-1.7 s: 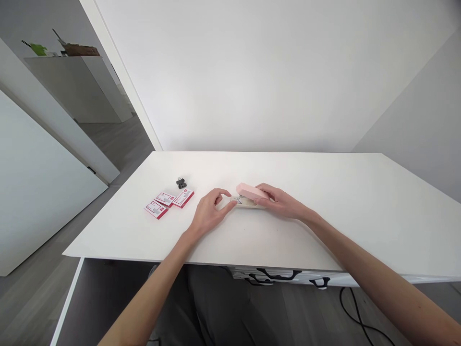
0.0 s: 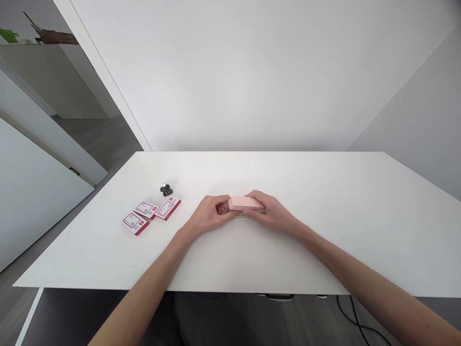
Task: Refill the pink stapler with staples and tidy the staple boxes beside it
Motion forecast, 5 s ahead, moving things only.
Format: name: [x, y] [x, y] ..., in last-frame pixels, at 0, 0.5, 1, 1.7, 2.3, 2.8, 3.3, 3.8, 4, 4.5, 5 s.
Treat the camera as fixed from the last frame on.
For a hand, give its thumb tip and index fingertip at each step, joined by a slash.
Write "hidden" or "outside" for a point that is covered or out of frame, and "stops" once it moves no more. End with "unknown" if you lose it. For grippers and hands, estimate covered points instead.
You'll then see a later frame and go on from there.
left hand: [240, 210]/[223, 214] [241, 212]/[223, 215] [242, 213]/[223, 215] [243, 213]/[225, 216] [243, 215]/[232, 218] [244, 217]/[242, 214] [246, 224]/[241, 212] [239, 217]/[239, 209] [239, 217]/[238, 209] [233, 208]/[233, 199] [222, 202]/[227, 192]
right hand: [243, 211]/[245, 207] [244, 211]/[245, 207] [245, 211]/[244, 207] [245, 211]/[244, 206] [245, 209]/[242, 203] [247, 206]/[242, 203] [250, 203]/[245, 199] [255, 202]/[255, 200] [257, 200]/[265, 206] [259, 197]/[261, 194] [258, 199]/[260, 190]

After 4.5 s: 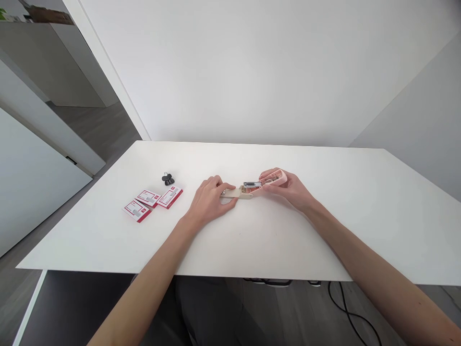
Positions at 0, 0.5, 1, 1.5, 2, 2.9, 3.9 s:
red and white staple box: [170, 196] [170, 196] [176, 200] [183, 203] [228, 216] [238, 214] [241, 213]
left hand: [235, 198]/[235, 189] [223, 192]/[229, 182] [190, 191]/[185, 179] [190, 205]/[183, 198] [234, 224]/[227, 207] [228, 219]/[227, 205] [224, 211]/[225, 223]
right hand: [262, 186]/[263, 184] [261, 188]/[262, 180] [262, 188]/[263, 182] [273, 177]/[275, 172] [257, 208]/[257, 207] [252, 208]/[249, 207] [253, 206]/[251, 206]

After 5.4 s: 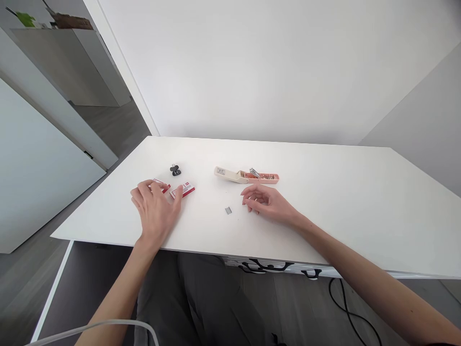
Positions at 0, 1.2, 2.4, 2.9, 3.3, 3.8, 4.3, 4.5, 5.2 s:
red and white staple box: [184, 190] hidden [174, 188] stops
small silver strip of staples: [228, 210] [239, 213] hidden [229, 179] [224, 177] [242, 175] [242, 178] hidden hidden
left hand: [181, 189]/[171, 189] [190, 196]/[193, 186] [242, 182]/[243, 179] [235, 183]/[236, 180] [231, 178]/[231, 177] [242, 174]/[242, 176] [239, 178]/[238, 184] [236, 178]/[235, 184] [241, 183]/[239, 186]
right hand: [244, 202]/[243, 199] [238, 219]/[233, 216] [272, 170]/[272, 172] [264, 181]/[266, 174] [265, 176]/[265, 170] [261, 181]/[261, 172] [260, 181]/[260, 173] [260, 182]/[259, 174] [265, 176]/[266, 167]

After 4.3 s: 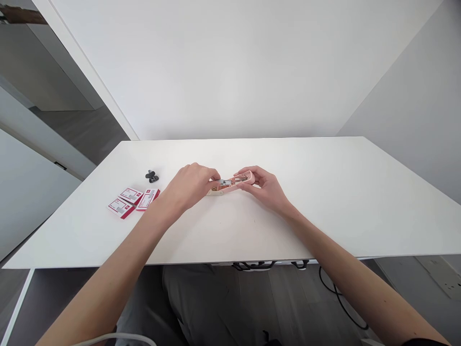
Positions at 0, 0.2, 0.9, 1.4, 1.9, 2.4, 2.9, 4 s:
left hand: [218, 182]/[218, 188] [215, 183]/[216, 189] [220, 187]/[220, 190] [226, 194]/[226, 192] [225, 197]/[222, 197] [223, 198]/[216, 203] [214, 202]/[216, 182] [163, 212]/[155, 195]
right hand: [238, 184]/[238, 176] [238, 185]/[237, 177] [242, 179]/[244, 168] [244, 179]/[241, 166] [237, 184]/[234, 162] [231, 196]/[221, 181] [228, 198]/[220, 182] [236, 189]/[232, 169]

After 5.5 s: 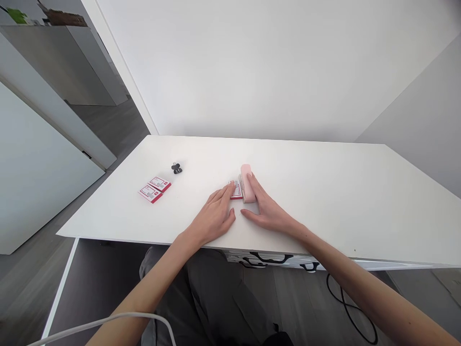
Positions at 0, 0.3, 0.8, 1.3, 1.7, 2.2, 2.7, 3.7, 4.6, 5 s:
red and white staple box: [236, 190] [236, 192] [237, 197] [238, 200] [240, 204] stops
red and white staple box: [160, 184] [160, 184] [160, 184] [160, 184] [160, 184] [161, 183] [236, 191] [238, 204] stops
red and white staple box: [151, 193] [151, 193] [151, 193] [151, 193] [151, 193] [150, 192] [221, 192] [238, 192] stops
left hand: [232, 210]/[238, 183] [231, 213]/[240, 186] [229, 218]/[242, 192] [230, 221]/[243, 197] [173, 194]/[155, 176] [169, 189]/[146, 173] [235, 202]/[230, 170] [233, 183]/[226, 176] [187, 169]/[180, 160] [189, 167]/[188, 169]
right hand: [244, 210]/[249, 172] [244, 211]/[248, 173] [243, 217]/[250, 180] [242, 219]/[250, 183] [278, 213]/[293, 181] [283, 213]/[291, 186] [281, 213]/[286, 189] [280, 215]/[281, 191] [277, 218]/[275, 195] [277, 217]/[275, 195]

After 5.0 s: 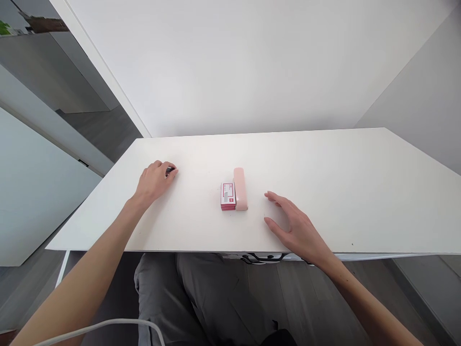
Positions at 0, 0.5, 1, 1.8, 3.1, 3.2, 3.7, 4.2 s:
pink stapler: [240, 188] [240, 188] [240, 188] [240, 188] [259, 186] [263, 186] [301, 181] [325, 182]
red and white staple box: [228, 209] [228, 209] [228, 209] [228, 209] [247, 206] [252, 205] [290, 201] [316, 203]
red and white staple box: [228, 206] [228, 206] [228, 206] [228, 206] [249, 201] [254, 200] [291, 197] [316, 200]
red and white staple box: [228, 193] [228, 193] [228, 193] [228, 193] [247, 190] [252, 190] [288, 186] [313, 188]
bunch of black binder clips: [170, 170] [220, 174] [226, 177] [221, 183] [238, 179] [242, 177] [275, 174] [298, 174]
left hand: [177, 171]/[177, 172] [227, 174]/[227, 177] [227, 166]/[232, 179] [158, 181]/[157, 178] stops
right hand: [268, 217]/[266, 194] [269, 216]/[266, 193] [269, 216]/[266, 193] [257, 215]/[249, 202] [206, 182]/[218, 167] [210, 181]/[221, 166] [246, 177]/[253, 162] [268, 176]/[276, 161]

